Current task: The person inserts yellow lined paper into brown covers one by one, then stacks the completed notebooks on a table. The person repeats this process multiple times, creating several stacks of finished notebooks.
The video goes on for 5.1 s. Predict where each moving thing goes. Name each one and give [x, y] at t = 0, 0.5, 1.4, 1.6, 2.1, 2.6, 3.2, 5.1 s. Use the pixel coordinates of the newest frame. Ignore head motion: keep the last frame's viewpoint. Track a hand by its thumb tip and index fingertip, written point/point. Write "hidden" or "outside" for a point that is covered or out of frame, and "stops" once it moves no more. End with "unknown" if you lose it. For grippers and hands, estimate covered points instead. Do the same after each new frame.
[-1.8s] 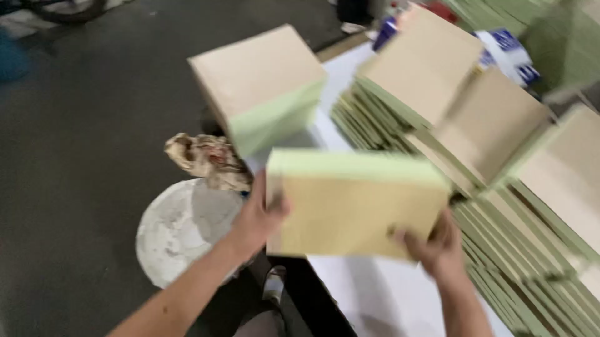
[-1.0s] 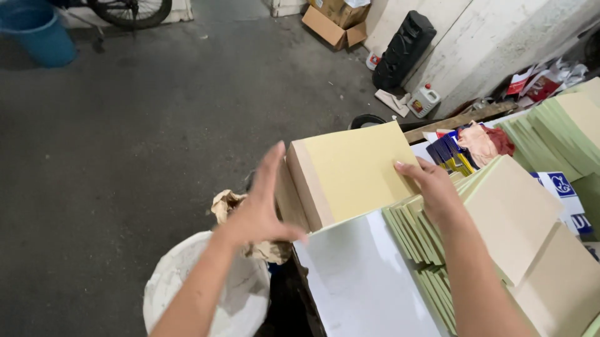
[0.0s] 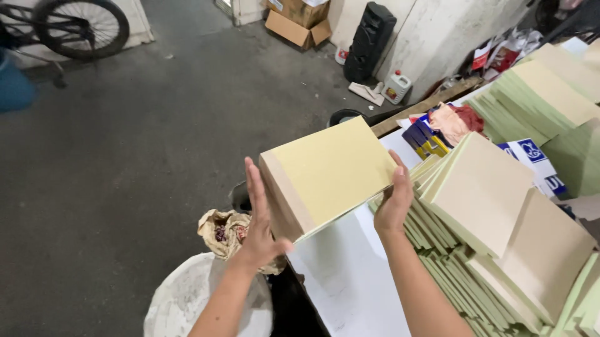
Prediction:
bundle of yellow-covered notebooks: [328, 176] [328, 171] [282, 164] stops
stack of brown-covered notebooks: [464, 206] [464, 206] [464, 206] [464, 206] [443, 197] [427, 213] [360, 304] hidden
brown-covered notebook: [480, 192] [480, 192] [480, 192] [480, 192] [454, 189] [439, 208] [369, 304] hidden
left hand: [298, 255]/[253, 168] [280, 194]/[271, 148] [350, 221]/[342, 198] [354, 189]/[345, 175] [355, 202]/[353, 190] [334, 231]/[326, 213] [264, 287]/[272, 277] [204, 231]/[212, 221]
right hand: [402, 167]/[390, 152] [397, 164]/[384, 153] [372, 261]/[384, 244] [384, 234]/[386, 227] [377, 251]/[393, 236] [365, 279]/[384, 261] outside [356, 307]/[342, 307]

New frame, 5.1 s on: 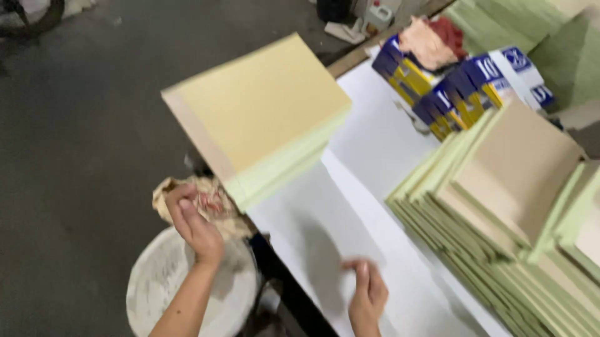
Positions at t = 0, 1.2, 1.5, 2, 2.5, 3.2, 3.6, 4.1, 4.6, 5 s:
bundle of yellow-covered notebooks: [258, 110] [271, 94] [277, 99] [263, 109] hidden hidden hidden hidden hidden hidden
left hand: [189, 204]/[199, 194] [167, 92]/[189, 77] [221, 101]/[213, 81] [204, 118]/[195, 98] unknown
right hand: [364, 269]/[349, 269] [376, 125]/[349, 114] [375, 106]/[346, 123] [347, 132]/[336, 121] outside outside outside outside outside outside

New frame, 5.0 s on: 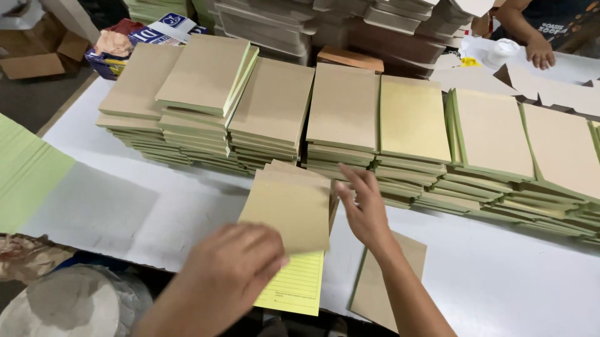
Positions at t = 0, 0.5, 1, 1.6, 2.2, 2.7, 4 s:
brown-covered notebook: [386, 279] [386, 279] [386, 279] [386, 279] [386, 279] [427, 266] [386, 281]
yellowish-tan covered notebook: [284, 239] [283, 254] [464, 293] [464, 298] [464, 298] [464, 298] hidden
brown-covered notebook: hidden hidden [297, 234] [290, 236] [363, 253] [526, 334] [454, 302]
left hand: [280, 258]/[270, 253] [274, 323]/[267, 312] [283, 262]/[276, 254] [278, 286]/[272, 279] [291, 310]/[284, 308] outside [302, 170]/[296, 163]
right hand: [339, 187]/[342, 168] [306, 223]/[330, 186] [488, 283]/[496, 261] [353, 213]/[356, 194] [394, 250]/[409, 229] [554, 319]/[569, 304] [405, 254]/[409, 241]

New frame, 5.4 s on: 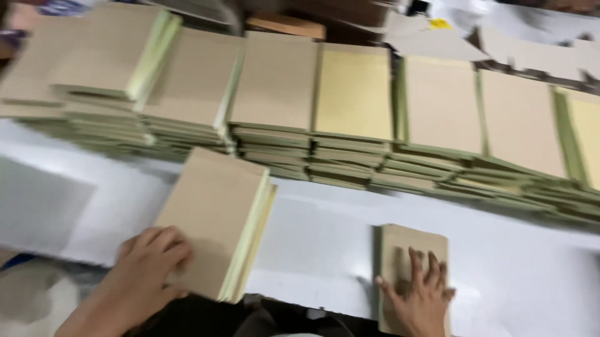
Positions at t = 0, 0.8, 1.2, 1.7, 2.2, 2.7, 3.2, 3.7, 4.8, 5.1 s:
brown-covered notebook: [414, 279] [366, 257] stops
brown-covered notebook: [208, 220] [194, 228] [194, 234] [220, 236] [460, 260] [440, 269] stops
brown-covered notebook: hidden hidden hidden hidden [210, 227] [198, 234] [228, 217] [304, 254] [301, 218] [300, 209]
brown-covered notebook: hidden hidden hidden hidden hidden hidden hidden [200, 223] [279, 251] [303, 267]
left hand: [183, 303]/[184, 272] [172, 260]/[168, 219] [172, 270]/[165, 209] [202, 246]/[181, 205] [205, 288]/[197, 276] [197, 213]/[182, 204] [181, 227]/[178, 209] [186, 252]/[180, 246] [195, 275]/[206, 227] [184, 243]/[184, 237]
right hand: [386, 280]/[418, 250] [302, 239]/[319, 218] [243, 251]/[248, 234] [251, 258]/[258, 234] [474, 280]/[476, 267] [386, 249]/[395, 233] [260, 228]/[268, 218] [313, 264]/[336, 245] [298, 241]/[309, 224] [316, 261]/[331, 248]

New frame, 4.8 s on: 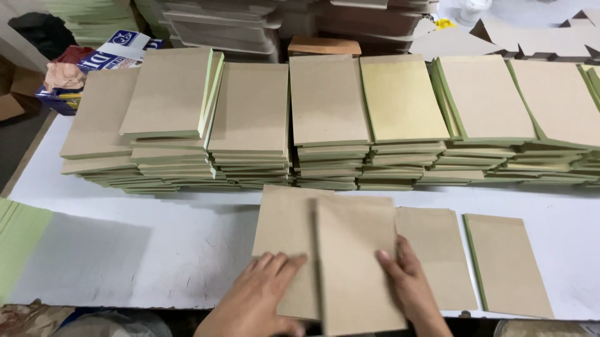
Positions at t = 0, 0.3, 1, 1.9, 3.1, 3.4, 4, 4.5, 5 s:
brown-covered notebook: [434, 258] [434, 258] [434, 258] [431, 242] [433, 277] [366, 263] [258, 284] [234, 284] [176, 296]
brown-covered notebook: hidden hidden hidden hidden [428, 224] [418, 231] hidden hidden hidden
brown-covered notebook: [359, 265] [374, 278] [361, 261] [361, 261] [361, 261] [361, 261] [361, 261] [361, 261] [353, 255]
left hand: [300, 301]/[294, 252] [293, 271]/[288, 265] [293, 261]/[285, 252] [417, 329]/[402, 308] [416, 259]/[392, 247] [361, 263]/[350, 246] [254, 256]/[266, 242] [235, 248]/[253, 233] [186, 274]/[209, 265]
right hand: [379, 252]/[380, 234] [388, 270]/[397, 254] [374, 254]/[372, 241] [469, 217]/[472, 208] [476, 265]/[470, 256] [467, 273]/[473, 256] [482, 182]/[480, 177] [429, 292]/[426, 274] [381, 277]/[376, 273]

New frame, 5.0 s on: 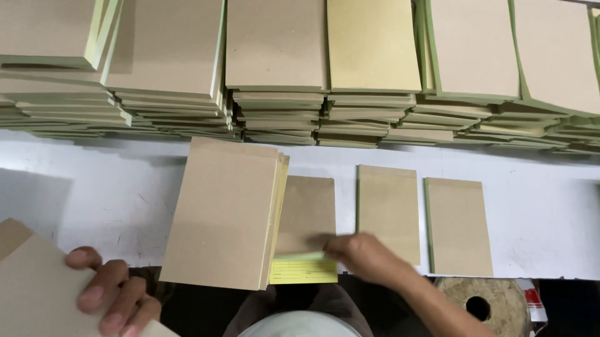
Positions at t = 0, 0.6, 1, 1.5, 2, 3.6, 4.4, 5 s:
brown-covered notebook: [52, 290] [39, 312] [120, 282] [188, 277] [218, 293] hidden hidden [135, 310]
yellowish-tan covered notebook: [388, 213] [388, 213] [388, 213] [404, 211] [400, 214] [406, 220] [391, 212] [391, 212]
brown-covered notebook: [306, 227] [314, 235] [319, 232] [318, 232] [318, 232] [318, 232] [318, 232] [311, 234]
left hand: [60, 265]/[81, 259] [39, 298]/[50, 290] [130, 283]/[129, 257] [189, 278]/[208, 277] [206, 286]/[237, 287] unknown
right hand: [332, 253]/[327, 248] [339, 189]/[342, 190] [368, 276]/[369, 262] [408, 262]/[409, 252] [409, 249]/[414, 242] [441, 144]/[443, 143] [364, 249]/[364, 235] [336, 250]/[324, 248]

